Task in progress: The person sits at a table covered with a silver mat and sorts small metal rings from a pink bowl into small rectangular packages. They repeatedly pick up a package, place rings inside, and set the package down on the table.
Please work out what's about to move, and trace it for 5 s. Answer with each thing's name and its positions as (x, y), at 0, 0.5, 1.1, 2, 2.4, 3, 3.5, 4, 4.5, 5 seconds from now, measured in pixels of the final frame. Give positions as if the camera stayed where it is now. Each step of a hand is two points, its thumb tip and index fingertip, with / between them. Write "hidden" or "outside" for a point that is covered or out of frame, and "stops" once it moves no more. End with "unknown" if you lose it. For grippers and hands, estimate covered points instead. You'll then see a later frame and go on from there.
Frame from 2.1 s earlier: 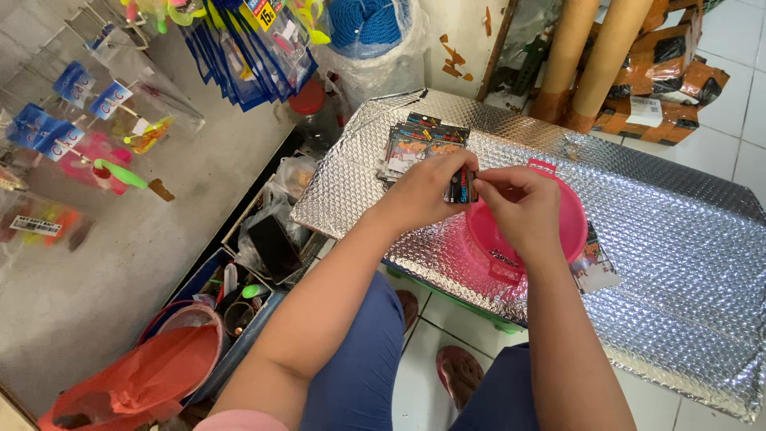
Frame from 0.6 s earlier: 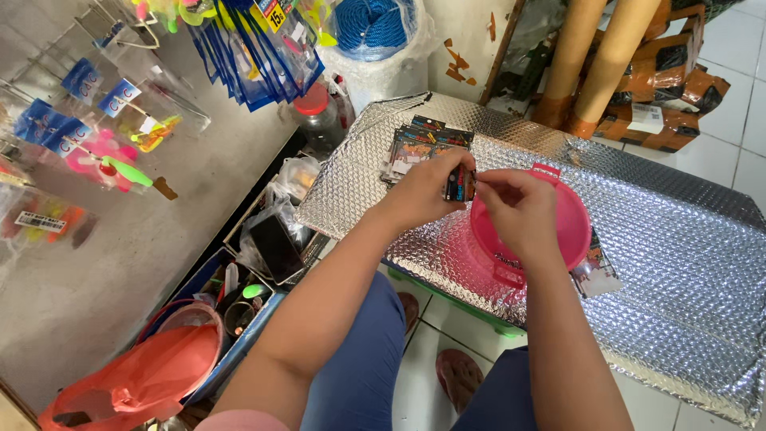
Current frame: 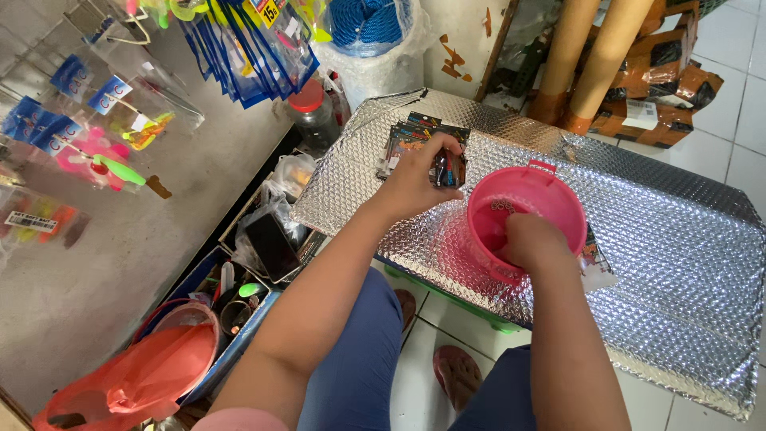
small printed black package: (446, 169) (444, 170) (454, 179) (447, 174) (450, 176) (456, 180) (450, 176) (450, 177) (461, 186) (474, 183)
left hand: (460, 199)/(460, 152) (457, 200)/(457, 153) (459, 207)/(466, 165) (457, 205)/(460, 158) (459, 206)/(461, 161) (462, 208)/(466, 165) (462, 205)/(461, 161) (460, 208)/(463, 163) (462, 210)/(480, 162) (475, 216)/(474, 146)
right hand: (503, 257)/(510, 244) (503, 257)/(506, 245) (474, 171)/(478, 165) (508, 258)/(511, 245) (509, 218)/(499, 209) (485, 175)/(488, 167) (504, 264)/(510, 250) (508, 235)/(498, 225) (476, 189)/(478, 177) (492, 181)/(491, 168)

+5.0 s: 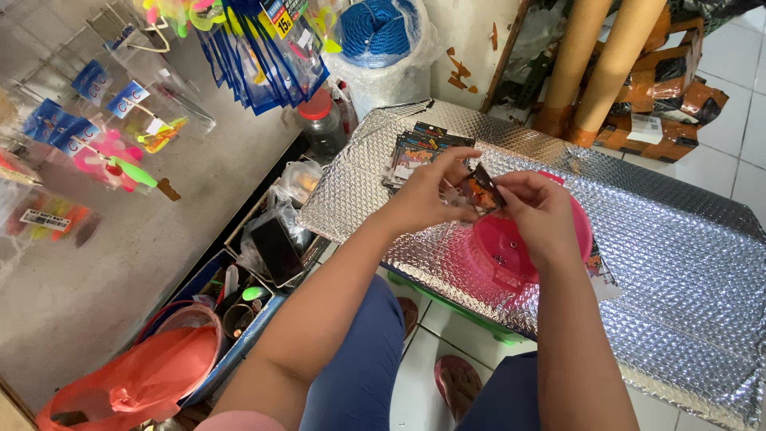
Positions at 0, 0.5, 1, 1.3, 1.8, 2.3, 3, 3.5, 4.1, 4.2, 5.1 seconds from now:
small printed black package: (479, 192) (474, 183) (410, 146) (418, 157) (454, 159) (455, 152) stops
small printed black package: (601, 274) (601, 274) (601, 274) (596, 273) (592, 271) (672, 207) (485, 229) (492, 225) (502, 198) (495, 199) (468, 194)
left hand: (479, 224)/(479, 155) (469, 199)/(474, 169) (411, 150)/(406, 142) (420, 157)/(404, 154) (444, 151)/(436, 141) (471, 161)/(468, 152) (484, 199)/(482, 199) (482, 210)/(481, 195) (499, 209)/(512, 163) (500, 216)/(518, 160) (492, 211)/(489, 175)
right hand: (497, 191)/(496, 178) (507, 173)/(488, 181) (529, 173)/(522, 175) (560, 181)/(558, 178) (578, 279)/(602, 264) (665, 216)/(677, 215) (479, 237)/(491, 205) (494, 220)/(503, 212) (504, 193)/(524, 187) (502, 194)/(520, 185) (495, 264)/(499, 257)

